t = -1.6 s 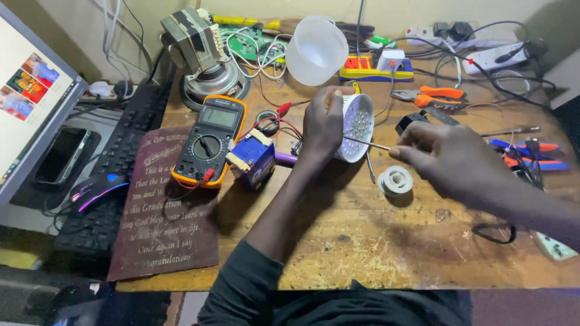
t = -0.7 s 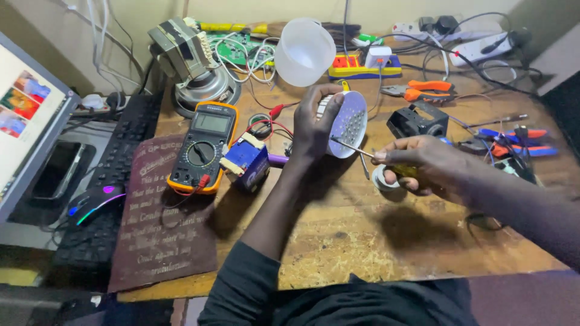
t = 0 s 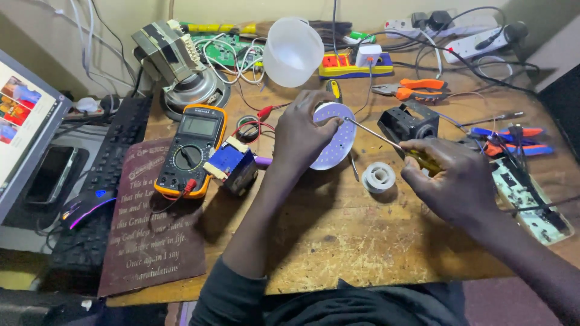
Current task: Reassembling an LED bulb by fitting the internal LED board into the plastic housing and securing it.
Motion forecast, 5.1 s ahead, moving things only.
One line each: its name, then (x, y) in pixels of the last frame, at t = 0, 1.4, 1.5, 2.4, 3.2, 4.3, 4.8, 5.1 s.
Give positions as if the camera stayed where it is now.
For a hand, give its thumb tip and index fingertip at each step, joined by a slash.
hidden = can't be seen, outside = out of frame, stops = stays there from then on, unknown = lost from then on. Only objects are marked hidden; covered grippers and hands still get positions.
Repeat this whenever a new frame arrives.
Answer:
screwdriver with translucent yellow handle: (406, 152) (392, 139) (399, 143) (408, 111) (411, 126) (406, 126) (407, 123) (394, 123)
right hand: (412, 164)/(400, 145) (402, 148)/(391, 146) (406, 137)/(386, 149) (422, 102)/(430, 93) (427, 125)/(427, 118) (411, 139)/(411, 117) (405, 135)/(415, 122) (406, 127)/(405, 125)

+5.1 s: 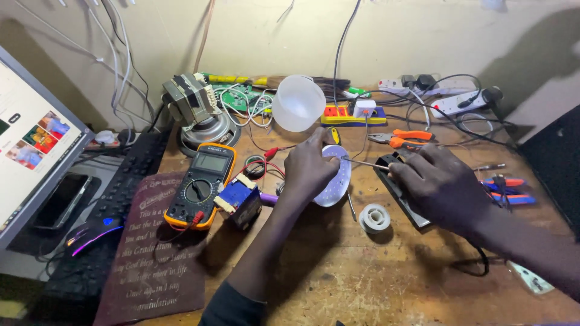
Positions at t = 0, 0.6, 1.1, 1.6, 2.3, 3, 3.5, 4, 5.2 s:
white LED bulb housing with LED board: (334, 176) (334, 176) (332, 178) (333, 179) (335, 181) (336, 184) (340, 187) (341, 186) (337, 182)
screwdriver with translucent yellow handle: (386, 168) (396, 166) (384, 175) (378, 171) (376, 178) (384, 177) (402, 188) (393, 182) (398, 184)
left hand: (329, 160)/(328, 144) (332, 160)/(333, 142) (329, 161)/(332, 146) (332, 167)/(333, 149) (335, 168)/(335, 153) (331, 170)/(333, 155) (339, 173)/(340, 157) (338, 173)/(340, 157) (337, 170)/(336, 153)
right hand: (396, 172)/(395, 170) (403, 175)/(403, 165) (385, 170)/(391, 178) (389, 178)/(386, 174) (386, 182)/(389, 182) (388, 177)/(400, 184) (397, 191)/(404, 192) (399, 185)/(404, 191) (388, 194)/(394, 183)

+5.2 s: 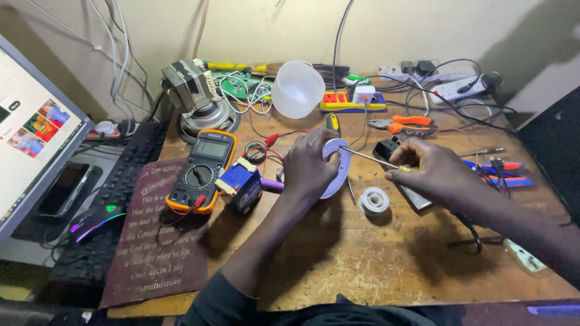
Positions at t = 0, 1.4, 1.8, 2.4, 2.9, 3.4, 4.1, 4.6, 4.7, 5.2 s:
white LED bulb housing with LED board: (336, 167) (335, 163) (310, 132) (308, 125) (310, 134) stops
screwdriver with translucent yellow handle: (396, 167) (393, 184) (370, 169) hidden hidden (366, 157) stops
left hand: (336, 155)/(335, 137) (336, 151)/(333, 133) (292, 117)/(287, 111) (278, 120)/(283, 110) (282, 127)/(284, 112) (278, 122)/(297, 111) (270, 119)/(294, 107) (273, 121)/(298, 109) stops
right hand: (387, 177)/(392, 166) (385, 174)/(379, 183) (370, 175)/(369, 160) (354, 138)/(345, 127) (342, 135)/(339, 135) (341, 141)/(329, 146) (337, 146)/(326, 151) (338, 147)/(328, 151) (338, 146)/(327, 151) (335, 144)/(326, 143)

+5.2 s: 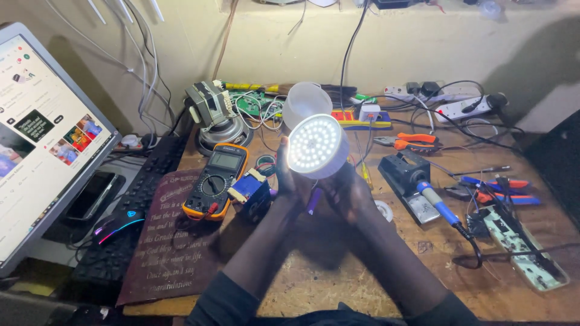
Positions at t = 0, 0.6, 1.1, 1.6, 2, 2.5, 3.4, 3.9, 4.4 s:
white LED bulb housing with LED board: (317, 147) (316, 146) (315, 147) (314, 149) (315, 150) (301, 140) (409, 101) (409, 104) (370, 111)
left hand: (283, 135)/(304, 129) (284, 134)/(302, 128) (283, 137)/(301, 131) (283, 139)/(303, 135) (283, 138)/(301, 131) (267, 133)/(288, 129) (337, 187)/(340, 175) (296, 143)/(289, 135) (332, 165)/(327, 134)
right hand: (339, 157)/(330, 157) (340, 161)/(330, 162) (339, 162)/(330, 165) (338, 163)/(332, 170) (340, 163)/(332, 168) (352, 156)/(359, 147) (400, 140)/(397, 141) (403, 143)/(399, 142) (377, 142)/(361, 140)

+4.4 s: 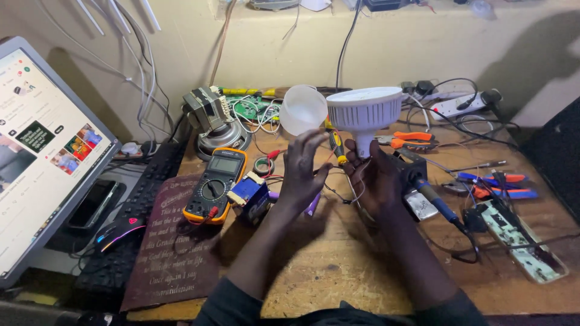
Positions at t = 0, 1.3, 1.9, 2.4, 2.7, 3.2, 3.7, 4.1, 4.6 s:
white LED bulb housing with LED board: (364, 112) (333, 147) (300, 135) (279, 125) (275, 126) (273, 126) (288, 119) (304, 131) (307, 132)
thin grey charger cable: (367, 135) (367, 135) (367, 135) (365, 140) (364, 141) (363, 150) (363, 148) (363, 149) (360, 152)
left hand: (330, 167)/(323, 136) (326, 152)/(321, 147) (318, 143)/(312, 139) (303, 141)/(301, 141) (300, 143)/(302, 144) (297, 142)/(301, 141) (283, 138)/(311, 139) (309, 159)/(319, 154) (312, 164)/(319, 152)
right hand: (373, 143)/(357, 141) (332, 166)/(341, 148) (348, 153)/(352, 142) (370, 126)/(368, 121) (365, 123)/(367, 120) (363, 119)/(363, 112) (365, 118)/(365, 113) (366, 120)/(367, 117) (361, 120)/(359, 119)

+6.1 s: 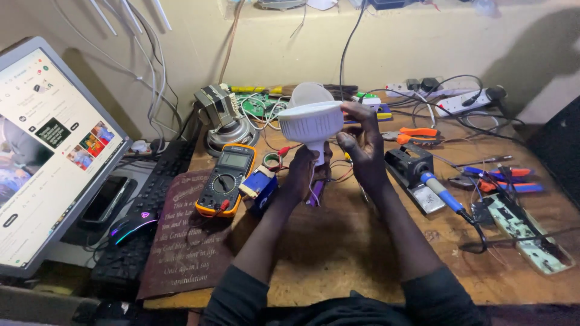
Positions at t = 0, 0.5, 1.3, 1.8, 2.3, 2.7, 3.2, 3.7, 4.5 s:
white LED bulb housing with LED board: (311, 124) (305, 120) (309, 113) (307, 124) (314, 124) (319, 118) (325, 114) stops
left hand: (319, 153)/(329, 148) (322, 148)/(322, 140) (317, 133)/(323, 135) (317, 133)/(330, 142) (322, 134)/(340, 149) (325, 133)/(343, 148) (331, 125)/(351, 142) (330, 128)/(349, 143) (331, 133)/(341, 138)
right hand: (336, 132)/(344, 104) (319, 158)/(342, 113) (317, 155)/(323, 143) (320, 154)/(323, 143) (320, 156)/(323, 146) (323, 157)/(328, 148) (329, 156)/(333, 147) stops

